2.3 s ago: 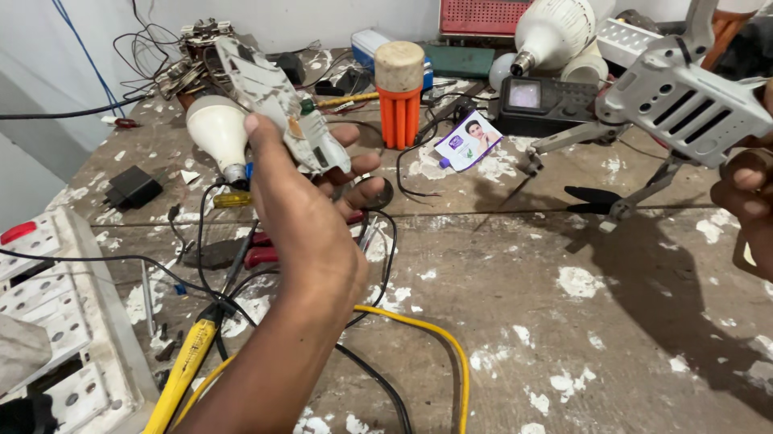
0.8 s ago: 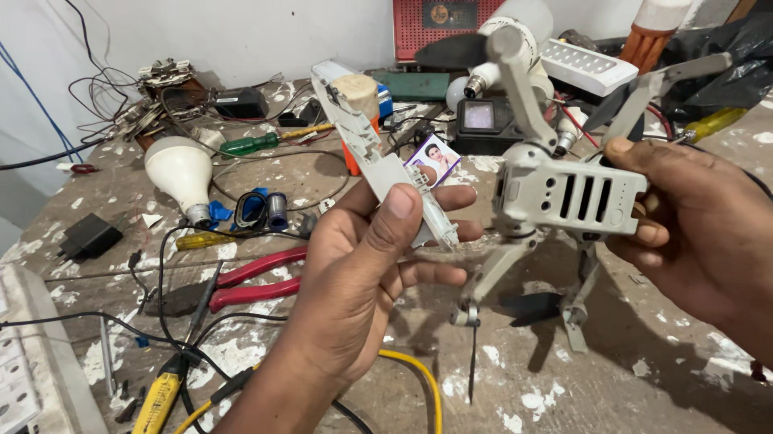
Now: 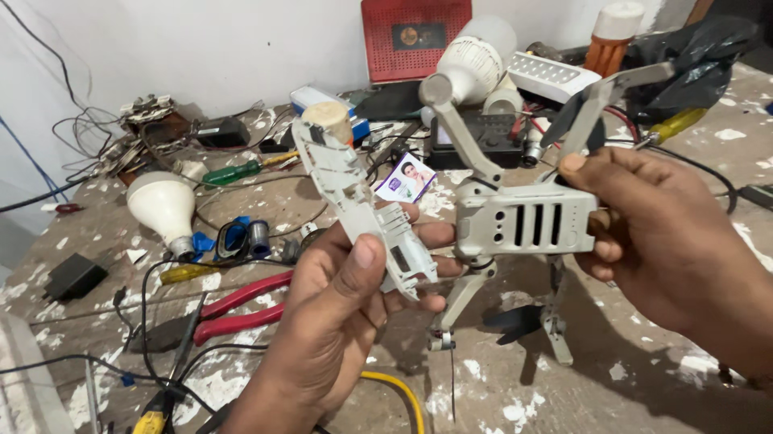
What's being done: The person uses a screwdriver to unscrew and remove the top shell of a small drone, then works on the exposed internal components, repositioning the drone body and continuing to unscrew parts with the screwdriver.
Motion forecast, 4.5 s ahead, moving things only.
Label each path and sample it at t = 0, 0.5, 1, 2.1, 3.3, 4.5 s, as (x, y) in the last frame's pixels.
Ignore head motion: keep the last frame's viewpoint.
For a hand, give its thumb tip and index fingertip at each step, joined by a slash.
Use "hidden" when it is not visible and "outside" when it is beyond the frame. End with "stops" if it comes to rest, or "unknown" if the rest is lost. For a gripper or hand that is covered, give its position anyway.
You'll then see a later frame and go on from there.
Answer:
small grey quadcopter drone: (525, 222) (521, 207) (521, 190) (511, 199) (548, 188) (550, 226)
grey plastic drone top shell: (362, 210) (380, 187) (382, 169) (372, 181) (335, 188) (307, 198)
orange precision screwdriver: hidden hidden hidden hidden outside (764, 217)
left hand: (370, 238)/(416, 219) (388, 207)/(426, 203) (388, 185)/(420, 180) (366, 189)/(412, 183) (372, 237)/(391, 175) (353, 259)/(377, 176)
right hand: (578, 164)/(576, 189) (568, 146)/(571, 178) (564, 133)/(564, 159) (558, 131)/(565, 163) (617, 177)/(657, 154) (605, 258)/(649, 213)

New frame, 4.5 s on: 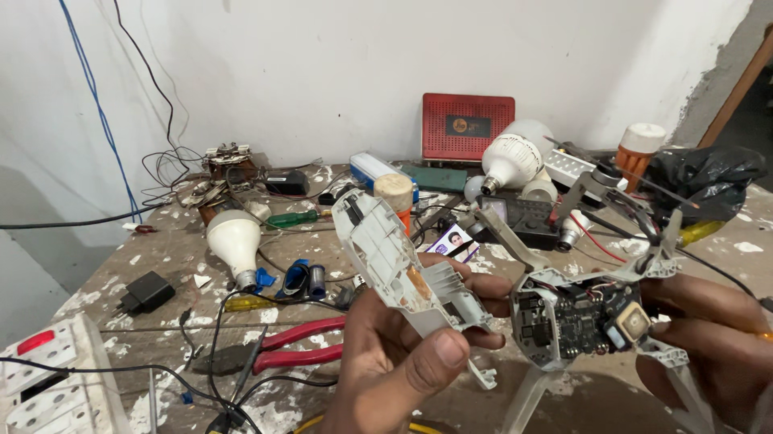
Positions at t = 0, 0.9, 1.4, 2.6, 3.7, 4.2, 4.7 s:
small grey quadcopter drone: (580, 317) (571, 310) (582, 274) (594, 250) (561, 317) (521, 312) (505, 298)
grey plastic drone top shell: (408, 275) (406, 272) (431, 275) (464, 305) hidden hidden hidden
orange precision screwdriver: (767, 339) (770, 321) (768, 207) hidden hidden hidden (630, 243)
left hand: (456, 331)/(453, 262) (446, 322)/(454, 265) (424, 312)/(479, 267) (462, 356)/(433, 293) (494, 338)/(482, 308) (478, 325)/(474, 303) (470, 301)/(477, 300)
right hand: (629, 354)/(668, 320) (654, 336)/(668, 311) (661, 253)/(674, 240) (649, 228)/(628, 237) (601, 263)/(587, 286) (569, 267)/(571, 292) (609, 244)/(576, 238)

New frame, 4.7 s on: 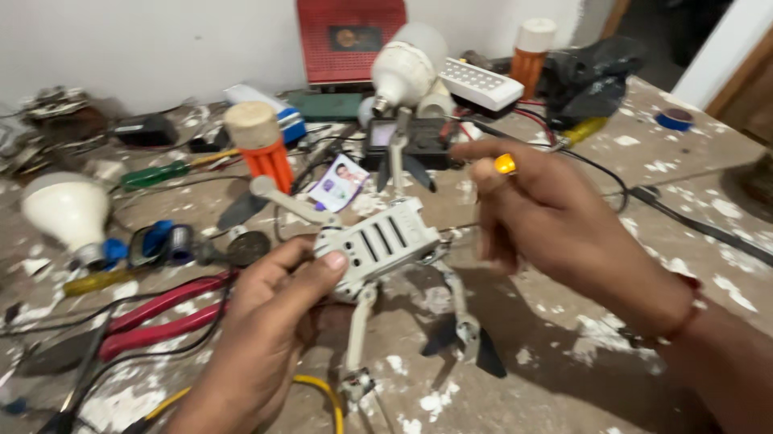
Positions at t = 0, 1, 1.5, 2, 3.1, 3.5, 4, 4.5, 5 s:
small grey quadcopter drone: (377, 247) (360, 227) (367, 226) (358, 227) (358, 233) (357, 232) (352, 232) (361, 240) (359, 244)
orange precision screwdriver: (504, 165) (452, 278) (435, 277) (426, 275) (419, 281) (413, 280) (402, 278) (407, 275) (416, 274)
left hand: (331, 259)/(351, 253) (331, 255)/(337, 237) (341, 260)/(327, 231) (335, 257)/(326, 237) (340, 260)/(319, 243) (338, 258)/(319, 243) (333, 255)/(317, 248) (345, 259)/(333, 244) (345, 261)/(330, 263)
right hand: (480, 170)/(452, 166) (456, 288)/(459, 265) (433, 295)/(436, 267) (432, 288)/(428, 267) (423, 283)/(411, 250) (409, 307)/(399, 251) (411, 291)/(384, 251) (411, 279)/(396, 235) (425, 289)/(402, 256)

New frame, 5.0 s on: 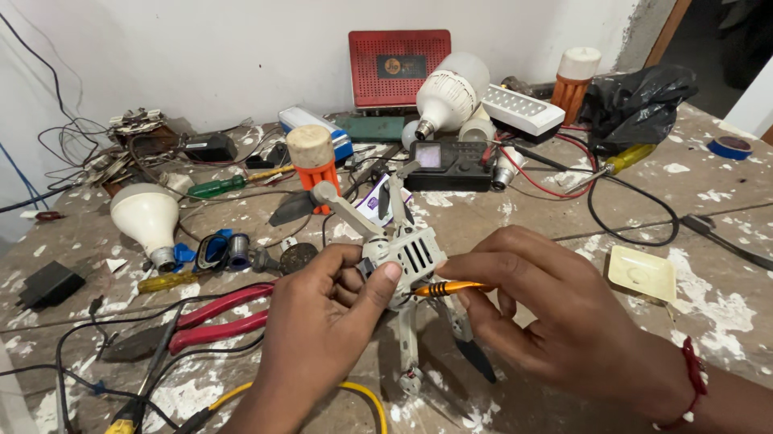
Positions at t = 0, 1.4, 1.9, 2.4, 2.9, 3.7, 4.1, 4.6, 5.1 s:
orange precision screwdriver: (463, 287) (454, 306) (448, 306) (466, 306) (457, 300) (483, 303) (484, 301) (494, 299) (492, 298)
left hand: (392, 272)/(377, 273) (400, 281)/(379, 278) (398, 281)/(375, 275) (406, 286)/(380, 277) (403, 282)/(378, 271) (414, 292)/(381, 274) (414, 292)/(381, 278) (420, 292)/(385, 282) (421, 289)/(386, 272)
right hand: (470, 302)/(450, 268) (466, 324)/(441, 287) (462, 322)/(437, 279) (464, 344)/(436, 280) (471, 313)/(441, 268) (489, 302)/(465, 259) (490, 302)/(474, 254) (497, 321)/(475, 253) (491, 320)/(475, 269)

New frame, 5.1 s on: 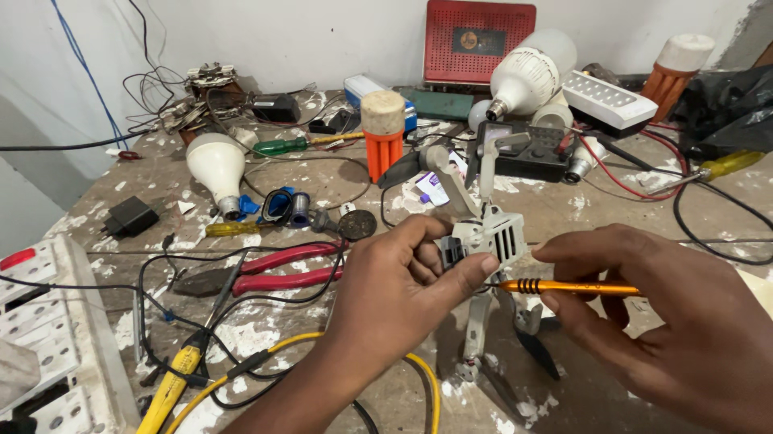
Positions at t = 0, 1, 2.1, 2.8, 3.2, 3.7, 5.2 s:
small grey quadcopter drone: (488, 241) (477, 239) (472, 281) (466, 293) (449, 281) (458, 284) (474, 302)
orange precision screwdriver: (565, 287) (552, 287) (584, 278) hidden hidden hidden hidden
left hand: (492, 266)/(452, 245) (478, 260)/(444, 246) (500, 327)/(468, 250) (492, 341)/(467, 251) (485, 313)/(447, 236) (496, 324)/(454, 234) (508, 351)/(466, 259)
right hand: (560, 310)/(550, 254) (543, 313)/(535, 232) (596, 284)/(573, 272) (566, 286)/(566, 267) (573, 287)/(546, 278) (592, 259)/(582, 237) (622, 299)/(630, 241)

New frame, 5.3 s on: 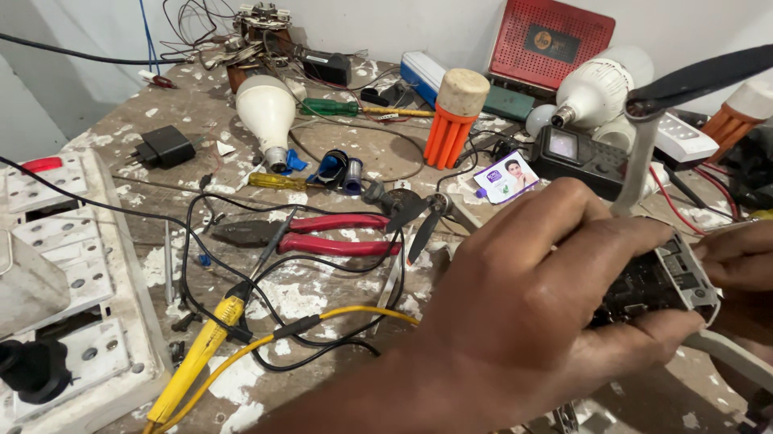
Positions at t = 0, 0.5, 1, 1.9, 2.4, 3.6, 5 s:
small grey quadcopter drone: (646, 285) (657, 294) (649, 285) (629, 265) (632, 264) (632, 269) (603, 237)
left hand: (673, 339)/(646, 240) (684, 357)/(660, 254) (675, 345)/(649, 250) (666, 318)/(631, 220) (680, 318)/(637, 221) (670, 319)/(640, 223) (660, 269)/(621, 182)
right hand: (681, 302)/(710, 264) (688, 298)/(700, 273) (692, 299)/(705, 279) (668, 319)/(706, 264) (645, 315)/(673, 273) (686, 291)/(672, 276) (736, 233)/(744, 189)

